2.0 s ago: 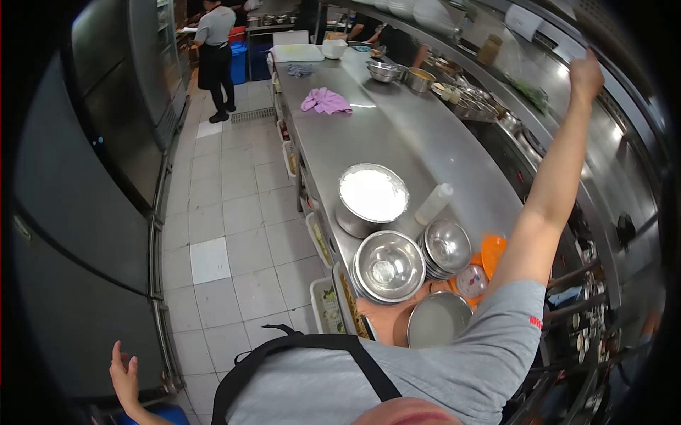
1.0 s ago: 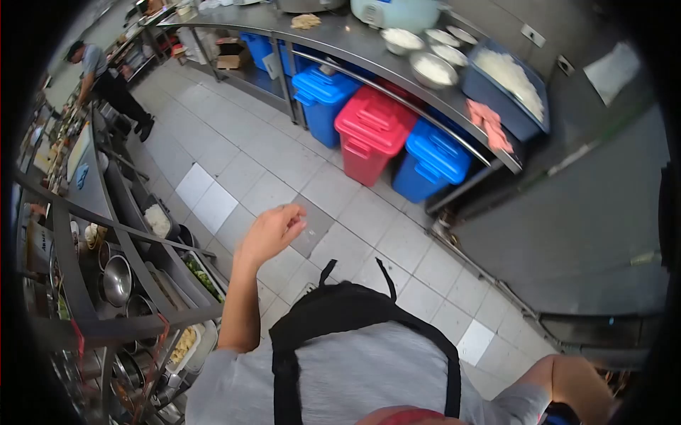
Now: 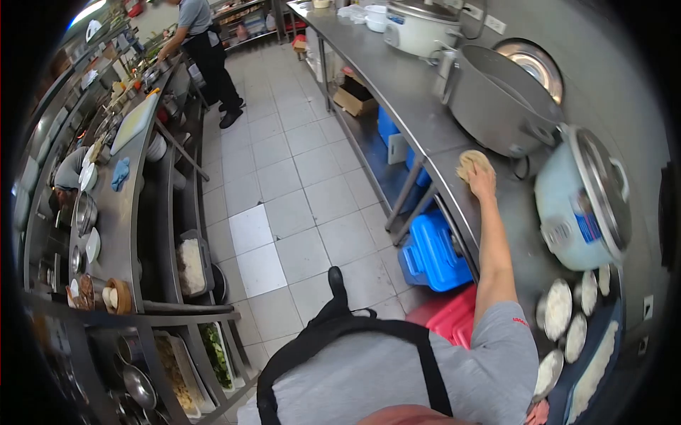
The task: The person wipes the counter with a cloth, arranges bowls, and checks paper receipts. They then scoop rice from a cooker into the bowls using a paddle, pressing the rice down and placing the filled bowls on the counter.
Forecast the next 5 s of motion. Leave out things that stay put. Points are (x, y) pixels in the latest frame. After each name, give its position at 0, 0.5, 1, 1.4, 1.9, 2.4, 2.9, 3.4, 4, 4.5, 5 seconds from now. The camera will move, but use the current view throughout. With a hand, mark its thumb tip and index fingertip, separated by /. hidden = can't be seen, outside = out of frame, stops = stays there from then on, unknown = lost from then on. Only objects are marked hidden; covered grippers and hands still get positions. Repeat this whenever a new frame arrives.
beige cloth: (472, 165) (403, 104) (340, 45) (340, 31) (343, 22) stops
stack of small white bowls: hidden hidden hidden (424, 22) (424, 22) (424, 22) (421, 25) (406, 11) outside (325, 8) (326, 9)
left hand: (250, 379)/(253, 382) (224, 193)/(225, 192) (237, 177)/(236, 177) (222, 116)/(222, 117) (255, 58)/(255, 58) (319, 13)/(320, 9) (324, 15)/(324, 13) (323, 16)/(324, 14) (318, 12)/(320, 10) (290, 14)/(290, 12) (307, 11)/(309, 8)
right hand: (469, 169)/(476, 158) (396, 110)/(402, 100) (336, 50)/(337, 43) (335, 31)/(339, 28) (336, 20)/(341, 19) (400, 9)/(401, 10) (419, 25)/(426, 24) (404, 12)/(410, 10) outside (321, 11)/(321, 9) (337, 0)/outside

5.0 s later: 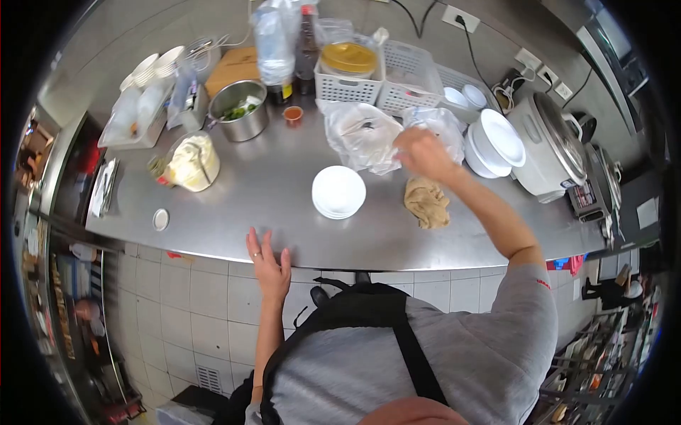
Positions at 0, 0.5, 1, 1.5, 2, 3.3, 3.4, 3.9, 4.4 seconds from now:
stack of small white bowls: (338, 192) (338, 192) (338, 192) (338, 192) (333, 198) (495, 263) (510, 273) (551, 271) (569, 241)
single small white bowl: (455, 98) (455, 98) (474, 96) (454, 91) (345, 178) (505, 266) (519, 276) (558, 272) (574, 240)
left hand: (284, 250)/(267, 233) (292, 225)/(264, 218) (293, 225)/(267, 221) (298, 227)/(285, 218) (304, 177)/(322, 183) (509, 255)/(492, 240) (525, 267)/(509, 253) (559, 268)/(553, 255) (578, 233)/(569, 226)
right hand: (399, 159)/(402, 145) (450, 95)/(450, 95) (446, 86)/(448, 86) (455, 102)/(456, 96) (370, 201)/(369, 198) (512, 277)/(507, 257) (524, 287)/(522, 268) (564, 277)/(560, 269) (579, 245)/(574, 242)

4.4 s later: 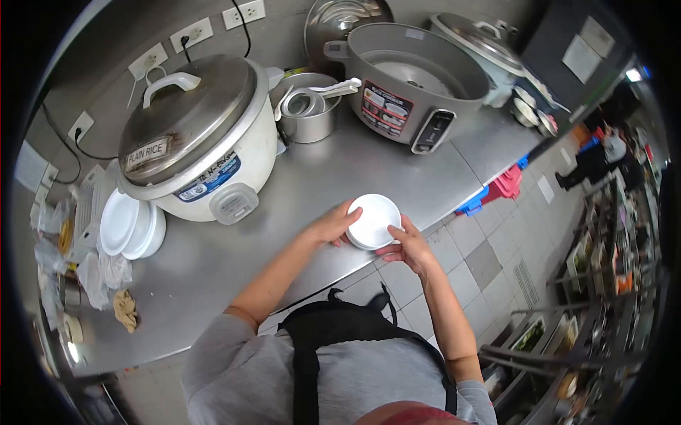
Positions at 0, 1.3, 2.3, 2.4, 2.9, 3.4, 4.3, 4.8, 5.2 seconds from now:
stack of small white bowls: (372, 223) (373, 179) stops
single small white bowl: (373, 221) (374, 175) stops
round aluminum rice mold: (303, 103) (308, 110) (291, 213) (290, 213) (288, 212) (289, 211) (312, 146) (320, 189) (315, 184)
flat metal mold disc: hidden hidden hidden hidden hidden hidden (315, 141) (322, 186) (316, 181)
narrow oval rice paddle: (338, 91) (338, 91) (338, 91) (338, 91) (338, 91) hidden hidden hidden (294, 107)
left hand: (362, 209)/(352, 200) (312, 112)/(286, 112) (281, 224)/(278, 220) (281, 225)/(278, 220) (282, 226)/(277, 221) (281, 225)/(278, 221) (300, 156)/(303, 160) (309, 199)/(306, 198) (303, 197)/(300, 192)
right hand: (390, 225)/(391, 217) (356, 131)/(354, 127) (311, 88)/(309, 84) (313, 91)/(306, 90) (301, 85)/(300, 81) (318, 105)/(315, 103) (324, 115)/(318, 106) (289, 109)/(288, 110) (311, 106)/(302, 99)

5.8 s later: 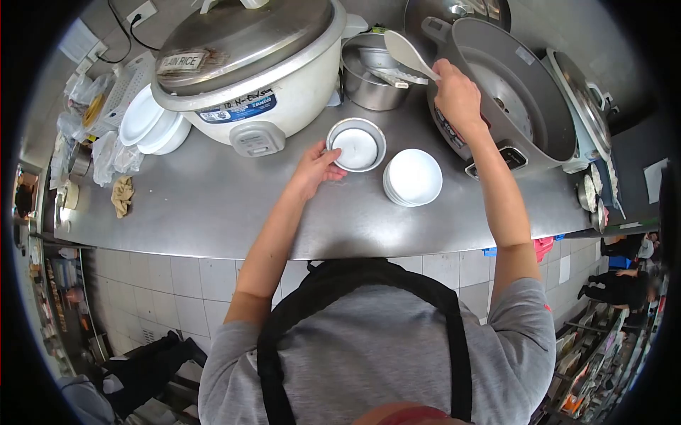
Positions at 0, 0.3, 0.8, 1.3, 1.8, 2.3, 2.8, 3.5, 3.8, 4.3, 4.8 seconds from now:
round aluminum rice mold: (355, 146) (345, 171) (336, 183) (339, 170) (346, 175) (346, 175) (346, 175) (345, 176) (360, 138) (420, 24) (394, 22)
round aluminum rice mold: (378, 58) (378, 58) (378, 58) (378, 58) (378, 58) (389, 52) (395, 48) (388, 51) (383, 30) (407, 54) (392, 73)
flat metal mold disc: (354, 149) (341, 174) (332, 185) (336, 172) (346, 178) (346, 178) (346, 178) (345, 179) (367, 141) (378, 107) (390, 71)
narrow oval rice paddle: (408, 54) (352, 65) (346, 66) (386, 21) (420, 12) (477, 81) (476, 74) hidden hidden hidden hidden
left hand: (341, 150)/(340, 147) (333, 173)/(325, 164) (321, 184)/(318, 178) (320, 171)/(318, 166) (376, 83)/(369, 63) (381, 52)/(373, 55) (385, 51)/(381, 54) (388, 58)/(369, 55) (382, 50)/(362, 45) (395, 52)/(390, 61) (372, 76)/(369, 83)
right hand: (442, 84)/(439, 73) (399, 76)/(391, 63) (378, 66)/(370, 63) (412, 36)/(410, 33) (430, 63)/(437, 53) (471, 133)/(477, 122) (473, 124)/(474, 103) (354, 155)/(361, 146) (371, 118)/(374, 122) (428, 31)/(431, 12) (391, 33)/(392, 9)

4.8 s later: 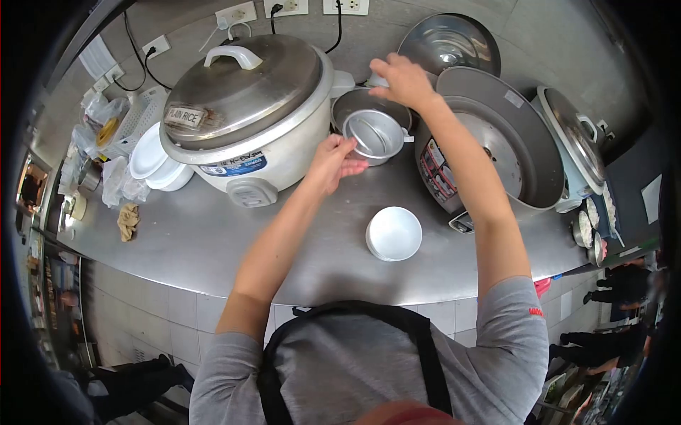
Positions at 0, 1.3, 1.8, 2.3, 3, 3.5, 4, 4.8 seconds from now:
stack of small white bowls: (394, 234) (394, 234) (394, 234) (394, 234) (394, 234) (474, 274) (520, 266) (545, 237)
single small white bowl: (395, 234) (395, 234) (395, 234) (395, 234) (395, 234) (491, 278) (534, 263) (551, 235)
round aluminum rice mold: (379, 81) (367, 113) (367, 113) (367, 113) (367, 113) (367, 113) (367, 113) hidden
round aluminum rice mold: (373, 135) (358, 173) (368, 186) (351, 199) (391, 213) (455, 252) (500, 267) (517, 247)
flat metal mold disc: (368, 135) (362, 172) (361, 191) (354, 203) (405, 221) (469, 259) (508, 271) (522, 257)
wide white rice paddle: (390, 134) (390, 134) (391, 133) (377, 123) (411, 239) (461, 277) (524, 258) (548, 212)
left hand: (354, 138)/(352, 145) (340, 174)/(333, 179) (347, 192)/(342, 192) (331, 214)/(331, 213) (376, 232)/(390, 231) (440, 266)/(450, 263) (488, 271)/(485, 269) (517, 255)/(508, 255)
right hand: (375, 93)/(376, 69) (402, 188)/(417, 179) (414, 153)/(415, 147) (393, 108)/(396, 106) (445, 269)/(455, 262) (484, 294)/(490, 296) (531, 276)/(535, 275) (554, 233)/(555, 228)

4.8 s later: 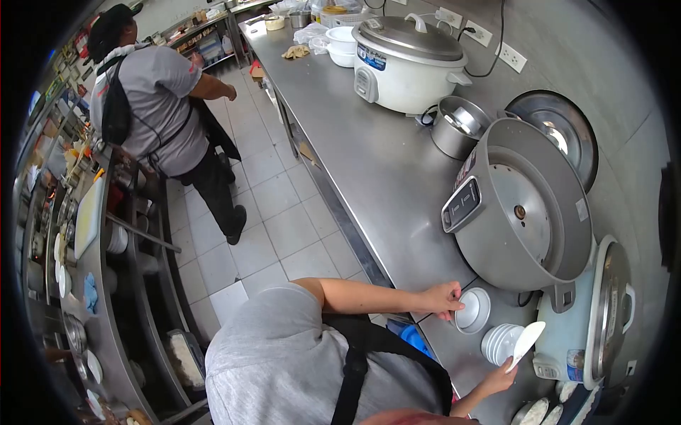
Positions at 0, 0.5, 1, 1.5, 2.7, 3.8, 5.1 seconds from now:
flat metal mold disc: (466, 309) (483, 314) hidden hidden hidden hidden hidden
wide white rice paddle: (527, 342) (522, 340) (486, 311) (389, 238) hidden hidden hidden
bunch of paper receipts: hidden hidden hidden hidden (232, 10) (253, 20) (253, 11)
left hand: (464, 306)/(457, 300) (447, 308)/(450, 299) (336, 278)/(335, 269) (243, 188)/(231, 164) (186, 103)/(182, 104) (214, 26)/(215, 27) (252, 11)/(255, 12)
right hand: (513, 358)/(517, 361) (528, 370)/(533, 371) (519, 329)/(532, 322) (441, 115)/(480, 110) (276, 39)/(280, 36) (254, 18)/(257, 17) (258, 15)/(260, 15)

